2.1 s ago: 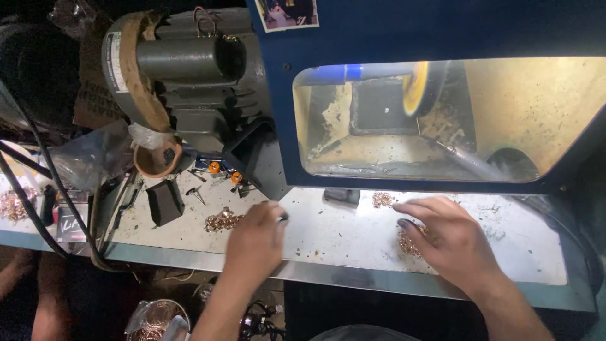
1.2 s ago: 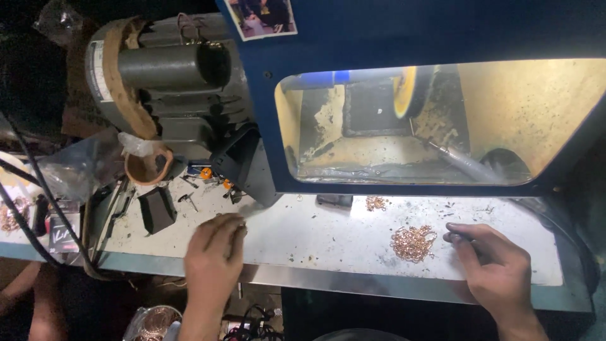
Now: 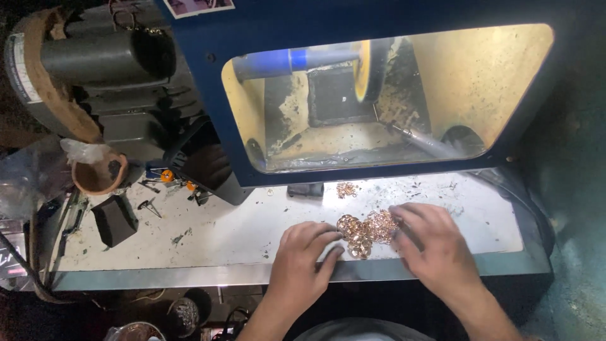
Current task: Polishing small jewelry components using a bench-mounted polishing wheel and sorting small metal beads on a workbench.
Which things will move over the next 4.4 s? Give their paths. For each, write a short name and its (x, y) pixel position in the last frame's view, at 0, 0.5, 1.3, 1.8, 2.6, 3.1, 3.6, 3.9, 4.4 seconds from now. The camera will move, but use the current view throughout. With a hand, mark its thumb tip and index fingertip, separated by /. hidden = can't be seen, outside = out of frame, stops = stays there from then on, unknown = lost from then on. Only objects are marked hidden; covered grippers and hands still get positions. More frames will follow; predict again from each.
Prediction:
bunch of fine rose-gold chains: (381, 226) (361, 235) (391, 228) (400, 223) stops
dark cylindrical polishing compound stick: (305, 190) (305, 190) (300, 228) (298, 251) (291, 242) stops
left hand: (341, 250)/(341, 236) (320, 239)/(328, 234) (313, 247)/(313, 232) (317, 253)/(310, 236) (265, 204)/(264, 191) (272, 202)/(268, 195) (275, 203)/(268, 194) (278, 211)/(276, 204) (198, 230)/(192, 218)
right hand: (393, 234)/(392, 210) (352, 244)/(349, 240) (374, 214)/(377, 180) (358, 219)/(332, 189) (281, 185)/(284, 179) (283, 194)/(293, 186) (288, 207)/(293, 205) (285, 212)/(282, 199) (313, 256)/(301, 235)

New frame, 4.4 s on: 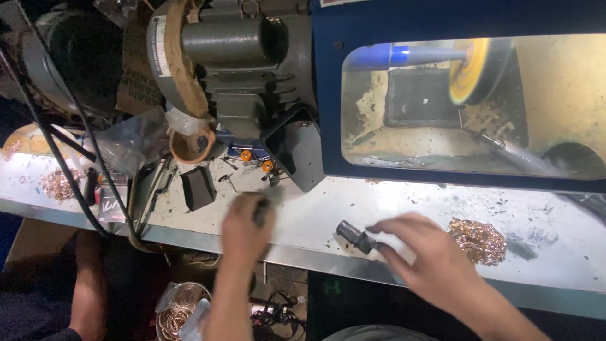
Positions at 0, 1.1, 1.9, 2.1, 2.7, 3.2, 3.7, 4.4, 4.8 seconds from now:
glossy black smartphone: (295, 149) (292, 146) (215, 148) (220, 147) (235, 171) (276, 152) (272, 152) stops
left hand: (267, 208)/(263, 197) (287, 175)/(288, 164) (198, 162)/(201, 155) (205, 162)/(209, 168) (223, 192)/(227, 186) (260, 168)/(262, 166) (254, 169)/(252, 152) (260, 173)/(254, 160) (260, 176)/(254, 163)
right hand: (381, 253)/(371, 230) (536, 241)/(534, 235) (535, 235)/(532, 231) (533, 236)/(531, 232) (533, 233)/(527, 229) (531, 232)/(526, 229) (366, 202)/(359, 189) (321, 172)/(322, 163) (328, 163)/(331, 162)

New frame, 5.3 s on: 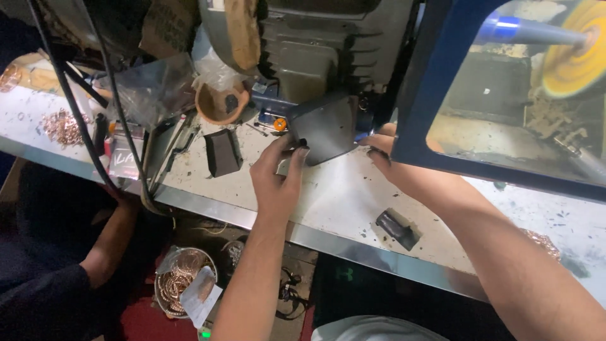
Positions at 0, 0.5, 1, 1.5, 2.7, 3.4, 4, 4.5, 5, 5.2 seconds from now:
left hand: (300, 149)/(296, 134) (299, 149)/(295, 134) (298, 147)/(290, 130) (256, 171)/(244, 158) (392, 156)/(388, 175) (359, 168)/(359, 177) (350, 169)/(355, 168) (389, 170)/(390, 189) (385, 167)/(383, 182) (397, 161)/(386, 181)
right hand: (370, 155)/(365, 146) (386, 155)/(379, 150) (400, 156)/(395, 162) (411, 176)/(416, 177) (594, 243)/(589, 237) (591, 247)/(588, 240) (591, 246)/(589, 242) (586, 243)/(582, 239) (564, 243)/(554, 233) (551, 242)/(548, 231)

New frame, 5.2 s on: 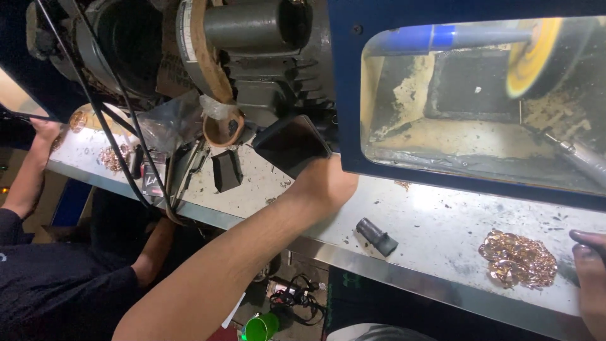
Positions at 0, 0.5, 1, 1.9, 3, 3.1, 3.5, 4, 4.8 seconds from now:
small black block: hidden hidden hidden hidden (339, 211) (340, 211) (339, 213) (338, 213) (369, 239)
left hand: (356, 167)/(357, 186) (348, 178)/(335, 185) (349, 185)/(338, 197) (366, 191)/(371, 193) (352, 205)/(359, 199) (352, 205)/(360, 200) (350, 206)/(358, 199) (349, 204)/(357, 200) (382, 239)/(380, 232)
right hand: (579, 243)/(575, 232) (573, 237)/(573, 227) (572, 238)/(569, 225) (386, 198)/(383, 189) (348, 133)/(352, 119) (347, 130)/(352, 118) (346, 131)/(346, 124) (344, 130)/(344, 127) (559, 254)/(561, 237)

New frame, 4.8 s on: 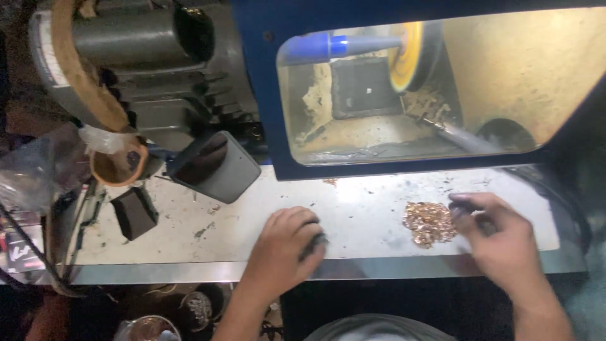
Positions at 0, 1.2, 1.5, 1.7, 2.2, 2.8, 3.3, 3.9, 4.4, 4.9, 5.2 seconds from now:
bunch of chunky gold chains: (420, 224) (403, 237) (399, 220) (404, 223) (390, 218) (448, 216) (508, 214) (379, 229) (354, 226) (320, 244) (200, 276)
bunch of fine rose-gold chains: (436, 224) (436, 224) (436, 224) (436, 224) (419, 231) (454, 236) (489, 241) (387, 232) (361, 226) (321, 246) (200, 278)
small black block: (312, 246) (214, 168) stops
left hand: (324, 243)/(320, 236) (400, 227)/(401, 214) (394, 228)/(403, 215) (402, 228)/(410, 220) (386, 242)/(388, 230) (375, 246)/(380, 238) (368, 221)/(394, 214) (359, 205)/(382, 192) (336, 204)/(354, 193) (311, 213)/(315, 224) (180, 251)/(190, 257)
right hand: (455, 214)/(453, 201) (456, 214)/(457, 200) (468, 221)/(460, 208) (438, 252)/(433, 205) (411, 259)/(405, 208) (405, 205)/(420, 227) (516, 176)/(512, 205) (440, 222)/(429, 214) (448, 220)/(440, 213) (440, 227)/(434, 218) (455, 213)/(446, 209)

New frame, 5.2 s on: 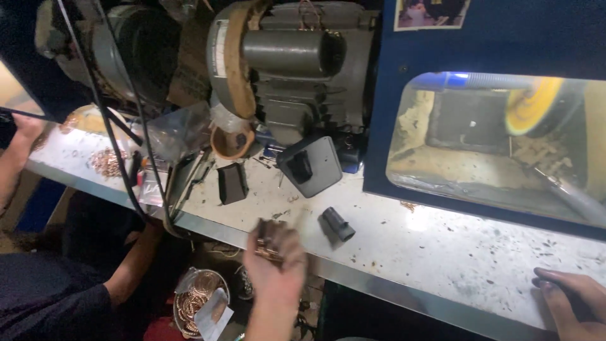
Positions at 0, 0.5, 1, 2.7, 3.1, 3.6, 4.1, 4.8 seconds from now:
bunch of chunky gold chains: (269, 251) (74, 234) (59, 251) hidden hidden hidden hidden hidden
bunch of fine rose-gold chains: (271, 253) (76, 234) (61, 251) hidden hidden hidden hidden hidden
small cluster of rose-gold pieces: (408, 206) (408, 206) (408, 206) (408, 206) (408, 206) (416, 207) (424, 209) (437, 209)
left hand: (260, 225)/(268, 233) (66, 231)/(71, 233) (47, 258)/(58, 253) (122, 218)/(113, 218) (291, 266)/(288, 259) (352, 237)/(356, 231) (352, 233)/(355, 229) (349, 249)/(352, 237)
right hand: (547, 282)/(536, 274) (532, 280)/(519, 272) (534, 281)/(524, 270) (530, 281)/(523, 268) (450, 243)/(449, 218) (413, 201)/(414, 206) (423, 218)/(420, 196) (434, 208)/(430, 212)

